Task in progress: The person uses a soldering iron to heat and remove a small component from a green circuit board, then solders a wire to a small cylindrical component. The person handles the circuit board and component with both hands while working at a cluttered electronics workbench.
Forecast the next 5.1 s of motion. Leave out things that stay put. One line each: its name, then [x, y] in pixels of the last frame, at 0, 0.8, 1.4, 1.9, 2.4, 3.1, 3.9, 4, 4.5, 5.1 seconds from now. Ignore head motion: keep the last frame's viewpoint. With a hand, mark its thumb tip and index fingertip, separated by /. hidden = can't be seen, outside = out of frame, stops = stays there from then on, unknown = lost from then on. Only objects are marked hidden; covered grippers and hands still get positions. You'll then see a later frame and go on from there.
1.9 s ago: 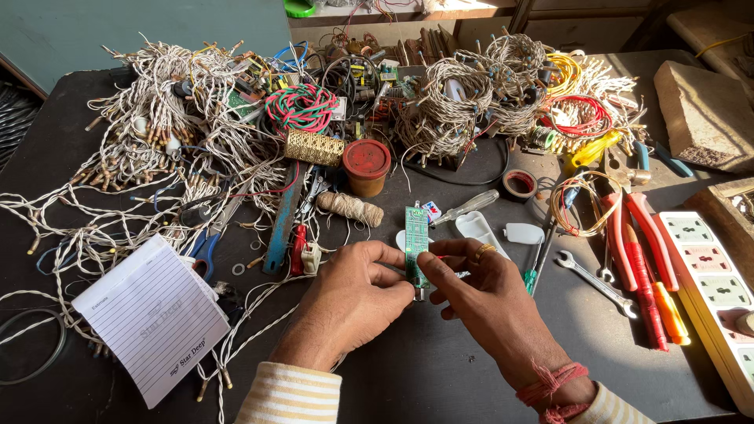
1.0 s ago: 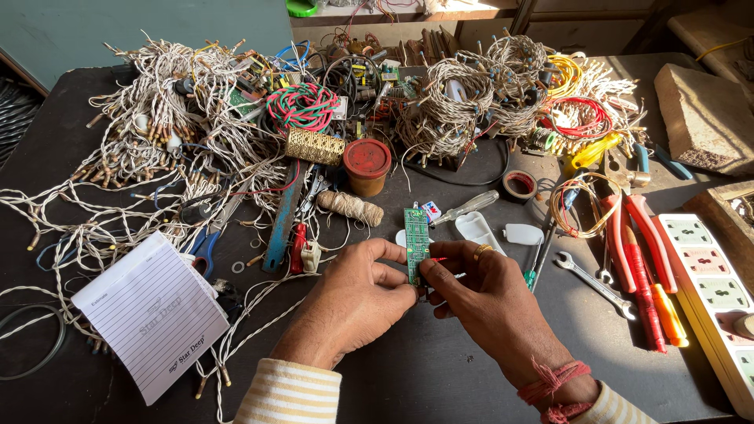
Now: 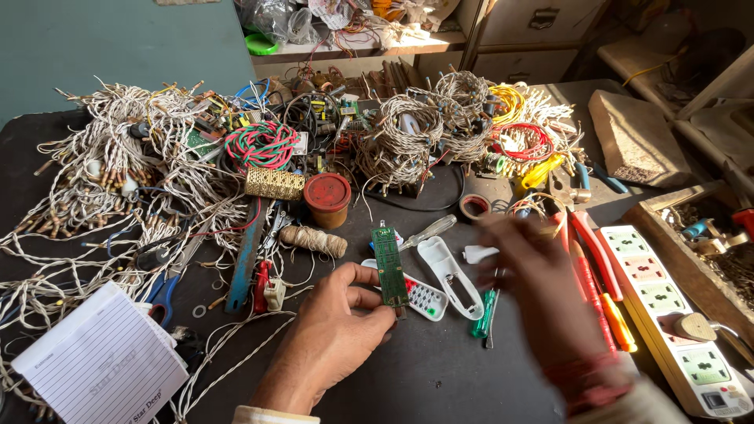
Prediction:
green circuit board: [389, 266] [388, 267] [381, 268] [382, 271] [383, 272] [381, 273] [383, 273] [383, 275] [380, 276] [375, 284]
red-handled soldering iron: hidden [753, 224] outside [697, 160] [667, 176] [679, 170] [703, 165] [731, 155] outside [682, 124]
blue-handled wire cutter: [594, 174] [594, 174] [594, 174] [594, 174] [594, 174] [594, 174] [609, 161] [629, 151] [607, 157] [598, 161]
left hand: [394, 310]/[380, 287] [399, 309]/[379, 287] [391, 311]/[375, 285] [388, 314]/[368, 288] [386, 317]/[366, 292] [385, 315]/[364, 293] [385, 317]/[368, 293] [386, 319]/[370, 295] [383, 316]/[366, 296] [372, 324]/[362, 297]
right hand: [498, 235]/[486, 228] [693, 167]/[707, 170] [704, 164]/[720, 163] [694, 172]/[714, 166] [666, 186]/[673, 179] [666, 178]/[668, 173] [717, 162]/[712, 155] [743, 148]/[732, 147] outside [637, 148]/[673, 124]

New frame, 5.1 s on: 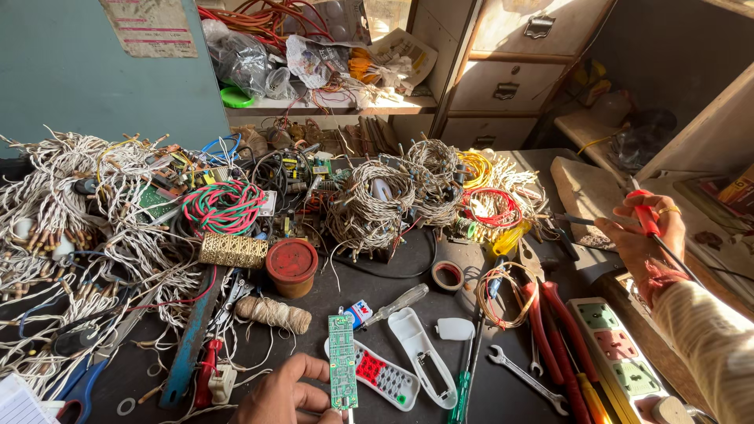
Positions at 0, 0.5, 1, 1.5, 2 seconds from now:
red-handled soldering iron: [640, 203] [653, 217] [703, 257] [698, 276] [679, 251]
blue-handled wire cutter: [565, 231] [555, 251] stops
left hand: [337, 410]/[328, 374] [338, 409]/[330, 372] [326, 407]/[326, 375] [320, 401]/[325, 373] [344, 413]/[334, 380]
right hand: [601, 223]/[632, 202] [673, 220]/[663, 214] [741, 276]/[702, 256] [729, 291]/[695, 277] [711, 254]/[697, 252]

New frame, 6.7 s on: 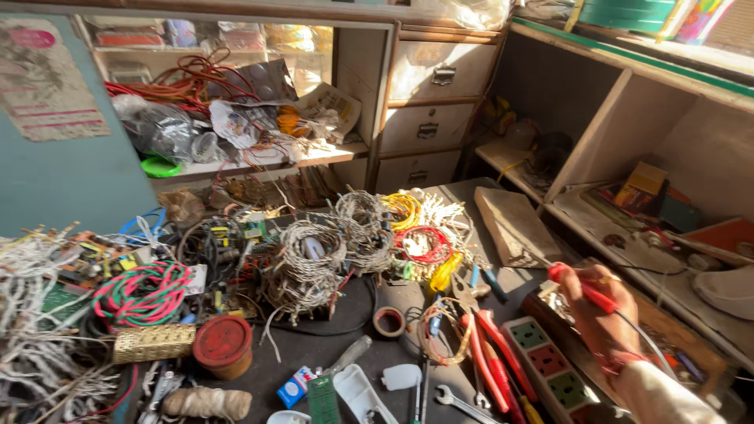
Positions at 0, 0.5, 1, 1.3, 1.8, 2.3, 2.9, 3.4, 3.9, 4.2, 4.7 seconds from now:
green circuit board: hidden hidden [327, 414] [294, 410] outside outside outside stops
red-handled soldering iron: [561, 273] [535, 265] [538, 271] [514, 299] [443, 409] outside outside outside outside outside outside
right hand: [559, 257]/[562, 262] [549, 264]/[556, 264] [550, 264]/[555, 266] [543, 291]/[526, 296] [456, 380]/[449, 412] [450, 403]/outside outside outside outside outside outside

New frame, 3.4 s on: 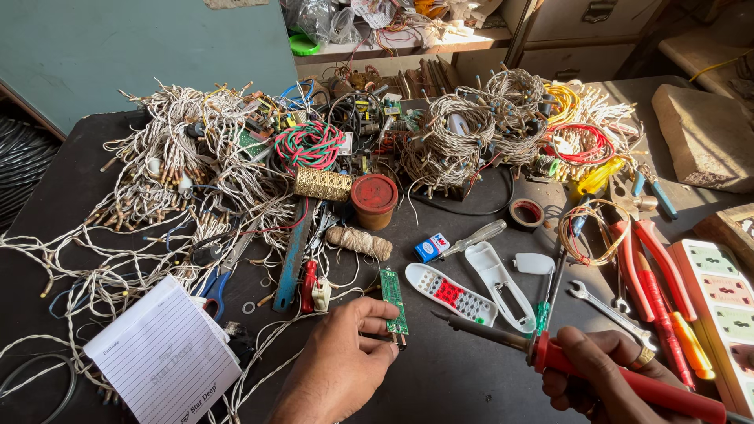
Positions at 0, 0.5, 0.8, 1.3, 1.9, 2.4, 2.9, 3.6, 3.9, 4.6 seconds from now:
green circuit board: [394, 302] [396, 300] [397, 300] [397, 302] [399, 303] [387, 309] [391, 318] [401, 305] [389, 317] [387, 325]
red-handled soldering iron: [545, 352] [511, 368] [506, 368] [503, 370] [500, 370] [505, 379] [523, 372] [565, 345] [532, 354] [494, 365]
small metal battery contact: hidden hidden hidden hidden hidden [407, 346] [412, 342] [405, 319] [403, 310] [401, 313]
left hand: [396, 345]/[390, 316] [400, 346]/[392, 311] [401, 346]/[392, 309] [400, 350]/[393, 314] [399, 353]/[394, 315] [384, 334]/[375, 316] [381, 338]/[382, 287] [386, 317]/[380, 310] [400, 334]/[389, 319] [382, 320]/[375, 322]
right hand: [568, 334]/[568, 358] [535, 357]/[542, 365] [530, 363]/[540, 367] [525, 366]/[534, 368] [520, 370]/[530, 370] [520, 378]/[530, 376] [544, 368]/[554, 373] [591, 340]/[592, 354] [556, 342]/[556, 357] [518, 358]/[515, 369]

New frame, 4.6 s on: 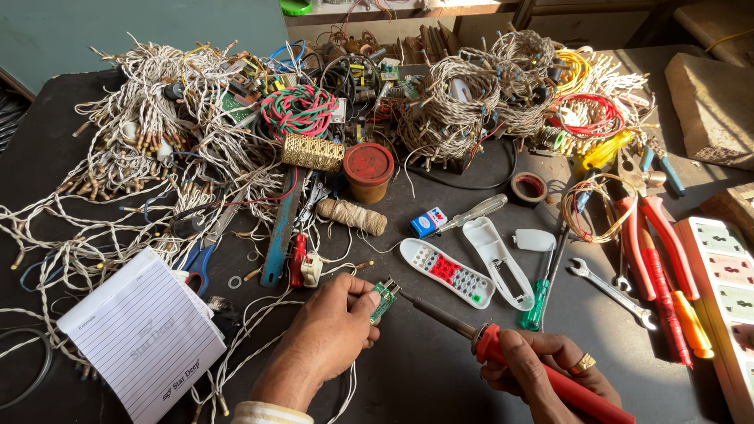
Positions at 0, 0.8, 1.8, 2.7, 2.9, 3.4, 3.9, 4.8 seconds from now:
red-handled soldering iron: [490, 343] [484, 344] [483, 344] [488, 345] [487, 345] [486, 347] [483, 349] [474, 353]
right hand: [516, 336]/[511, 347] [508, 330]/[508, 344] [507, 331]/[508, 347] [514, 340]/[514, 347] [510, 336]/[512, 347] [508, 341]/[512, 345] [503, 343]/[507, 350] [490, 354]/[496, 354]

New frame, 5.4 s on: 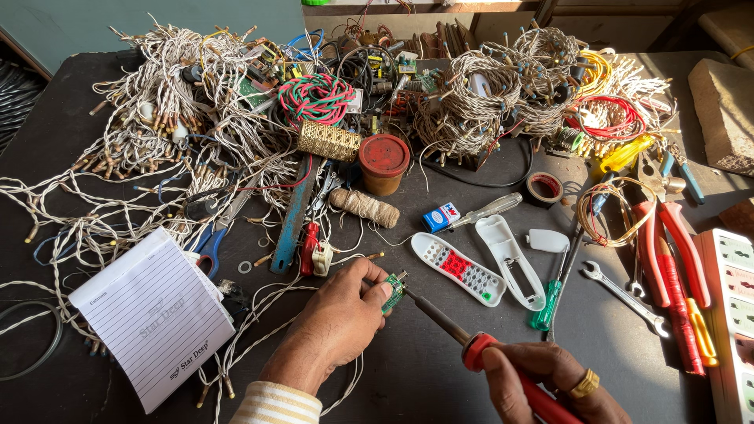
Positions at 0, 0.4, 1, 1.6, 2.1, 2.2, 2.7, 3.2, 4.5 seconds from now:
red-handled soldering iron: [479, 352] [486, 348] [507, 341] [502, 342] [495, 342] [495, 342] [498, 342] [496, 342] [511, 346]
small metal battery contact: [404, 283] [407, 282] [403, 281] [407, 278] [407, 280] [407, 280] [409, 281] [408, 280] [423, 312]
right hand: [493, 353]/[502, 355] [505, 348]/[511, 351] [534, 337]/[536, 345] [529, 335]/[531, 344] [521, 332]/[527, 344] [521, 332]/[527, 344] [524, 339]/[528, 344] [522, 336]/[526, 345] [538, 341]/[539, 348]

